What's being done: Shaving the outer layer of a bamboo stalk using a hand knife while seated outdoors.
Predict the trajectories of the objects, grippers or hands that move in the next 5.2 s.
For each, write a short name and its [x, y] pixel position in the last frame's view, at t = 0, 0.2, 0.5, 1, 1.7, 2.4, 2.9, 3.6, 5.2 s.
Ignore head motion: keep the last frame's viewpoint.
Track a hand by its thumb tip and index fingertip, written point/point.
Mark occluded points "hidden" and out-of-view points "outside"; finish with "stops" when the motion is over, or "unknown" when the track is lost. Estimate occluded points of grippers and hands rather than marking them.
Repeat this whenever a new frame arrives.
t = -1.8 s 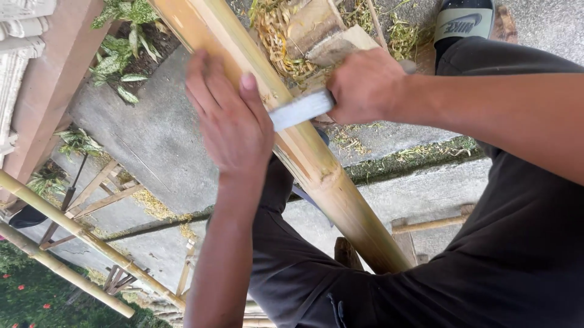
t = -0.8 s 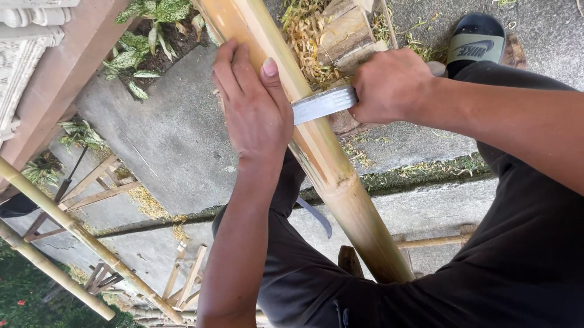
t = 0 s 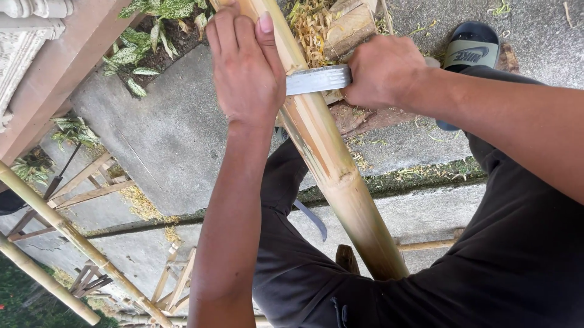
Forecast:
steel hand knife: [330, 78] [328, 73] [320, 64] [317, 65] [318, 77] [332, 109] [322, 96] [314, 78] [300, 40]
left hand: [265, 21]/[255, 29] [263, 10]/[254, 20] outside outside [261, 45]/[238, 27] [290, 61]/[255, 44] [274, 53]/[259, 47] [268, 28]/[248, 18] unknown
right hand: [356, 88]/[363, 88] [355, 85]/[365, 85] [351, 76]/[363, 76] [322, 92]/[352, 64] [329, 96]/[352, 70] [323, 127]/[366, 114] [314, 116]/[359, 99] [303, 99]/[353, 92] [289, 58]/[342, 51]

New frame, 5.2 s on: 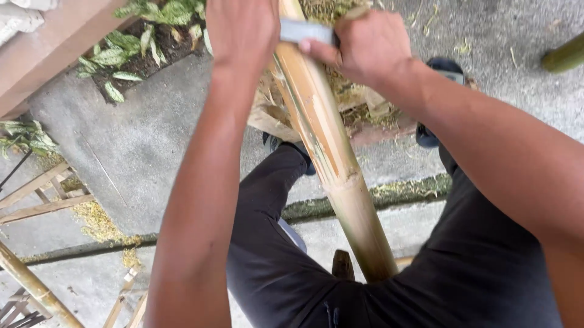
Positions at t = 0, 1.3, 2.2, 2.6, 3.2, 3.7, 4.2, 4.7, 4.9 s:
steel hand knife: [315, 34] [346, 48] [337, 142] [326, 121] [317, 110] [323, 115] [332, 109] [322, 79] [319, 78]
partly shaved bamboo stalk: [324, 135] [324, 135] [316, 139] [319, 148] [313, 144] [314, 143] [318, 142] [317, 138] [314, 133]
right hand: [303, 48]/[350, 50] [345, 73]/[382, 41] [338, 156]/[371, 136] [327, 137]/[363, 122] [320, 129]/[358, 117] [320, 125]/[358, 114] [335, 129]/[368, 108] [324, 94]/[358, 95] [325, 95]/[358, 98]

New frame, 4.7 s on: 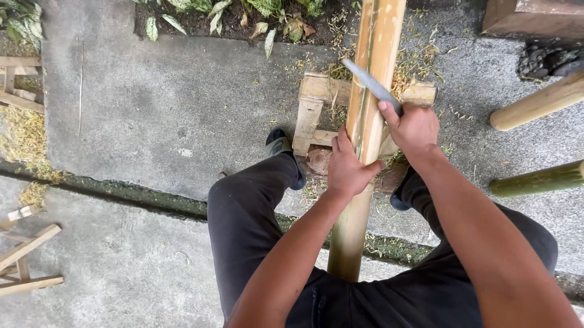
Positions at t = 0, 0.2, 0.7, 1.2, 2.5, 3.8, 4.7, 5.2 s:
steel hand knife: [381, 93] [381, 91] [378, 93] [381, 83] [394, 73] [393, 75] [399, 59] [406, 70]
partly shaved bamboo stalk: [367, 135] [366, 130] [366, 123] [367, 125] [367, 120] [342, 134] stops
left hand: [381, 164]/[340, 124] [380, 164]/[339, 124] [381, 162]/[338, 122] [379, 161]/[337, 121] [376, 160]/[335, 119] [394, 97]/[359, 29] [405, 69]/outside [411, 89]/[376, 14]
right hand: [380, 105]/[401, 119] [381, 105]/[399, 121] [380, 103]/[398, 120] [381, 95]/[400, 113] [396, 82]/[423, 70] [381, 90]/[410, 80] [386, 81]/[415, 76] [393, 84]/[425, 82]

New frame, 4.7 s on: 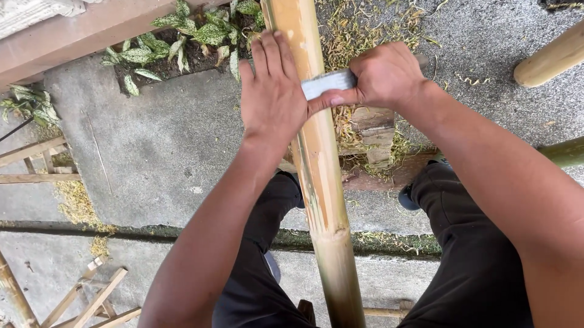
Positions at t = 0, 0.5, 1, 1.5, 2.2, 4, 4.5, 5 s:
steel hand knife: [335, 82] [347, 93] [346, 92] [345, 88] [341, 76] hidden hidden [334, 11]
left hand: [341, 96]/[275, 31] [355, 118]/[283, 50] [353, 114]/[282, 49] [350, 107]/[280, 46] [345, 92]/[277, 39] unknown
right hand: [330, 109]/[370, 86] [340, 110]/[381, 91] [340, 111]/[377, 89] [338, 110]/[379, 87] [334, 103]/[375, 81] unknown

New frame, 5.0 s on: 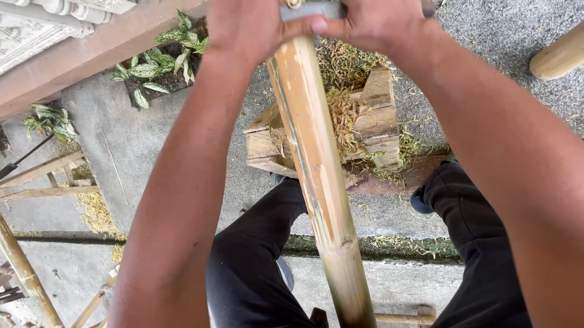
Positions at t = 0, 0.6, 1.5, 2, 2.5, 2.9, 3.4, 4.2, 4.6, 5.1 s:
steel hand knife: [324, 10] [343, 100] [338, 81] [339, 27] [333, 9] [343, 59] [342, 56] [340, 17] [391, 47] [518, 121]
partly shaved bamboo stalk: [319, 164] [319, 164] [319, 164] [319, 164] [319, 164] [319, 164] [319, 164] [319, 164] [319, 164] [347, 193]
left hand: [327, 42]/[272, 16] [346, 125]/[260, 57] [344, 106]/[258, 38] [335, 56]/[269, 1] [335, 47]/[289, 2] [341, 87]/[252, 6] [346, 79]/[253, 6] unknown
right hand: [316, 38]/[347, 18] [338, 122]/[382, 98] [333, 105]/[377, 84] [334, 47]/[367, 31] [327, 35]/[360, 23] [340, 78]/[381, 65] [336, 75]/[382, 66] [339, 42]/[367, 23] outside/[382, 7] [444, 198]/[460, 229]

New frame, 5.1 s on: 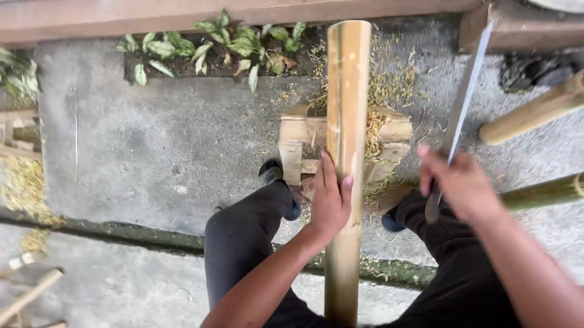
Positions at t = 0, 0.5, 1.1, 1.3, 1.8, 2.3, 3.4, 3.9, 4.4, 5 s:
steel hand knife: [465, 100] [376, 206] [378, 208] [375, 206] [376, 187] [376, 166] [379, 53] [391, 81] [405, 110] [379, 243]
partly shaved bamboo stalk: [346, 164] [357, 166] [351, 148] stops
left hand: [348, 176]/[322, 152] [351, 228]/[338, 241] [351, 180]/[334, 161] [349, 176]/[334, 161] [348, 156]/[337, 139] [345, 130]/[336, 112] unknown
right hand: [421, 147]/[428, 171] [377, 223]/[410, 219] [367, 217]/[403, 213] [366, 216]/[402, 213] [366, 198]/[406, 196] [362, 175]/[404, 174] [366, 68]/[408, 74] unknown

